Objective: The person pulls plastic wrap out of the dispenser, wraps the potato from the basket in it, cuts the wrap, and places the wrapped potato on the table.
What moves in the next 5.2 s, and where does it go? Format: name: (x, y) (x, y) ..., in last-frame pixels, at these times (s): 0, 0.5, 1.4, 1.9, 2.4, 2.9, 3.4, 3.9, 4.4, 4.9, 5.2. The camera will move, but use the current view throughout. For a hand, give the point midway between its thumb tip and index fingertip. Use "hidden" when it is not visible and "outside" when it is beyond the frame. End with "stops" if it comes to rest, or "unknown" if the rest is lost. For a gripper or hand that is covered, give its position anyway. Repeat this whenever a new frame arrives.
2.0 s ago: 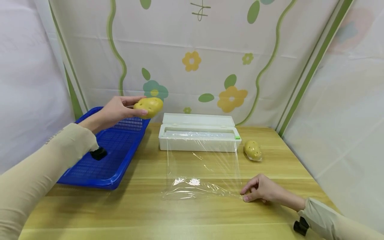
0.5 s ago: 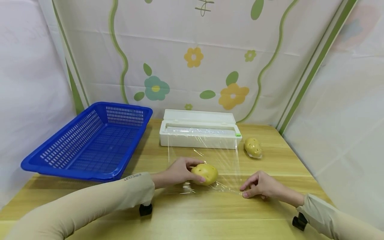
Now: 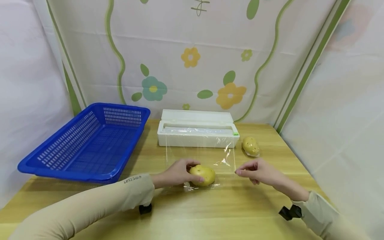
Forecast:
yellow potato: (202, 175) (202, 175) (201, 174) (202, 174) (203, 173) (204, 172) (202, 168) (202, 163) (202, 160) (201, 156) (201, 154)
clear plastic wrap sheet: (201, 160) (201, 161) (200, 161) (200, 160) (201, 159) (201, 158) (201, 156) (201, 155) (201, 154) (200, 151) (201, 150)
left hand: (203, 173) (202, 165) (191, 172) (193, 173) (202, 182) (201, 175) (201, 168) (200, 163) (199, 158) (200, 149) (200, 157)
right hand: (238, 176) (221, 178) (218, 191) (220, 187) (219, 183) (220, 179) (219, 176) (210, 174) (208, 165) (205, 159) (205, 157)

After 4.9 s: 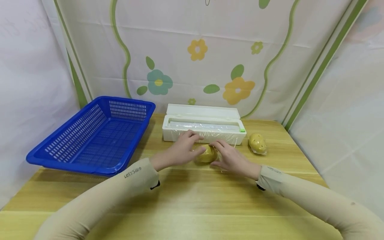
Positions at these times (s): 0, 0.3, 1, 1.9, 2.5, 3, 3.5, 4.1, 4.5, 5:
yellow potato: (206, 153) (206, 151) (207, 150) (208, 147) (207, 143) stops
clear plastic wrap sheet: (205, 148) (206, 147) (207, 146) (208, 144) (207, 141) stops
left hand: (205, 146) (205, 154) (203, 153) (204, 147) (205, 144) stops
right hand: (210, 156) (210, 154) (211, 154) (210, 152) (213, 148) stops

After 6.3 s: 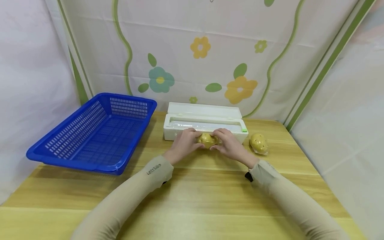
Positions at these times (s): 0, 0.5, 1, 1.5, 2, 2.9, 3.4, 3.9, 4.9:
yellow potato: (207, 140) (207, 142) (207, 143) (208, 141) (207, 141) (207, 143) (208, 143) (208, 143) (213, 145)
clear plastic wrap sheet: (207, 139) (206, 140) (207, 143) (206, 140) (205, 141) (206, 143) (207, 143) (210, 144) (227, 144)
left hand: (205, 142) (205, 146) (203, 146) (205, 141) (204, 143) (202, 146) (202, 144) (205, 142) (229, 130)
right hand: (211, 143) (210, 144) (211, 144) (212, 144) (212, 145) (211, 146) (215, 142) (236, 131) (245, 131)

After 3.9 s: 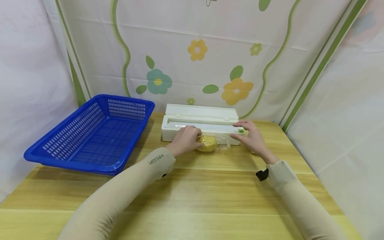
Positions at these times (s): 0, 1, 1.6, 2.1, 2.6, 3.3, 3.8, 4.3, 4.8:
clear plastic wrap sheet: (208, 142) (224, 141) stops
green slide cutter: (241, 131) (241, 131) (241, 131) (241, 130) (240, 130) (235, 132) (232, 131) stops
left hand: (202, 143) (226, 130) (238, 127) (240, 130) (239, 131) (234, 132) (231, 132) stops
right hand: (232, 131) (241, 131) (237, 131) (238, 132) (239, 132) stops

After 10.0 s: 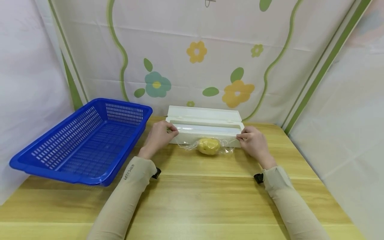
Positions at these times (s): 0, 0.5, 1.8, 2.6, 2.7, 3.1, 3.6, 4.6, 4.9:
yellow potato: (209, 146) (209, 146) (208, 146) (209, 154) (210, 154) (209, 155) (208, 157) stops
clear plastic wrap sheet: (208, 143) (208, 143) (208, 146) (207, 154) (208, 154) (208, 155) (208, 157) (211, 158) (213, 164)
left hand: (177, 133) (177, 133) (184, 135) (181, 151) (181, 151) (180, 154) (185, 151) (202, 155) (203, 158)
right hand: (238, 138) (239, 138) (233, 147) (228, 161) (228, 161) (229, 162) (231, 159) (211, 154) (210, 157)

